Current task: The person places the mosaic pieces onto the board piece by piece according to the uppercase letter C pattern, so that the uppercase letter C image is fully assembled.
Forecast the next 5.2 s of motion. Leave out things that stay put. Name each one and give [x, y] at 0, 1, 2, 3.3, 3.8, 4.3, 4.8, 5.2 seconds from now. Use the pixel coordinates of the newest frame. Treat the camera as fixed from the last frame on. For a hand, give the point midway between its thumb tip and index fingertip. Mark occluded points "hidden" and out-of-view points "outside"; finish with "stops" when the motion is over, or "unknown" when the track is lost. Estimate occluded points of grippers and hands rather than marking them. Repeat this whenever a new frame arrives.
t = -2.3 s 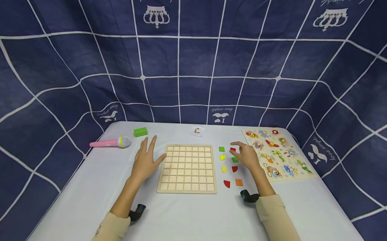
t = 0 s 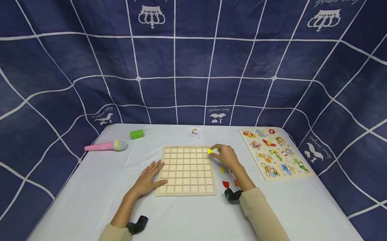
yellow quarter-circle mosaic piece: [210, 151] [193, 155] stops
red square mosaic piece: [231, 150] [231, 150] [231, 150] [187, 154] stops
right hand: [208, 154] [190, 156] [231, 150] [185, 155] [185, 155] [214, 155] [222, 172] [221, 169]

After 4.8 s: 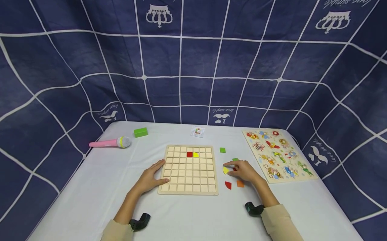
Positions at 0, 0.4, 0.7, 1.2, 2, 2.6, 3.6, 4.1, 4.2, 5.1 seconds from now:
yellow quarter-circle mosaic piece: [226, 170] [224, 168] [212, 155] [185, 148] [183, 154] stops
green square mosaic piece: [223, 150] [223, 150] [223, 150] [223, 150] [223, 150] [222, 149] [189, 152] [183, 159] stops
right hand: [225, 172] [224, 170] [212, 157] [184, 150] [184, 154] [220, 146] [188, 154] [181, 161] [181, 161] [231, 154]

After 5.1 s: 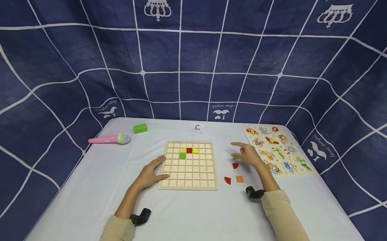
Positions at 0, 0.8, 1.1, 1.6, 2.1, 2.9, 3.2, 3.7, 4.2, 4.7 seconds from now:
green square mosaic piece: [235, 157] [230, 154] [211, 150] [184, 159] [182, 161] stops
red quarter-circle mosaic piece: [228, 180] [228, 180] [228, 180] [228, 180] [228, 180] [228, 180] [228, 180] [227, 179] [225, 178] [191, 167]
right hand: [230, 151] [229, 155] [210, 153] [182, 160] [179, 163] [214, 164] [227, 178] [228, 183] [225, 182] [191, 170]

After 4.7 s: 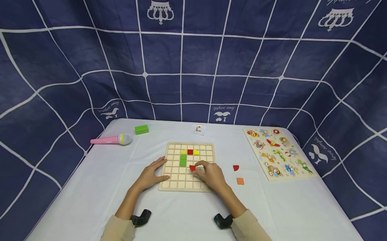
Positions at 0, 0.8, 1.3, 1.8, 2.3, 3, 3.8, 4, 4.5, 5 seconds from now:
red quarter-circle mosaic piece: [192, 168] [183, 169] stops
orange square mosaic piece: [240, 181] [240, 181] [240, 180] [240, 180] [209, 169] [190, 169] stops
red quarter-circle mosaic piece: [236, 167] [236, 167] [236, 167] [236, 167] [236, 167] [236, 167] [236, 167] [236, 167] [220, 165] [198, 169]
right hand: [192, 171] [182, 172] [213, 171] [240, 184] [208, 172] [188, 171] [235, 168] [236, 169] [218, 168] [197, 171]

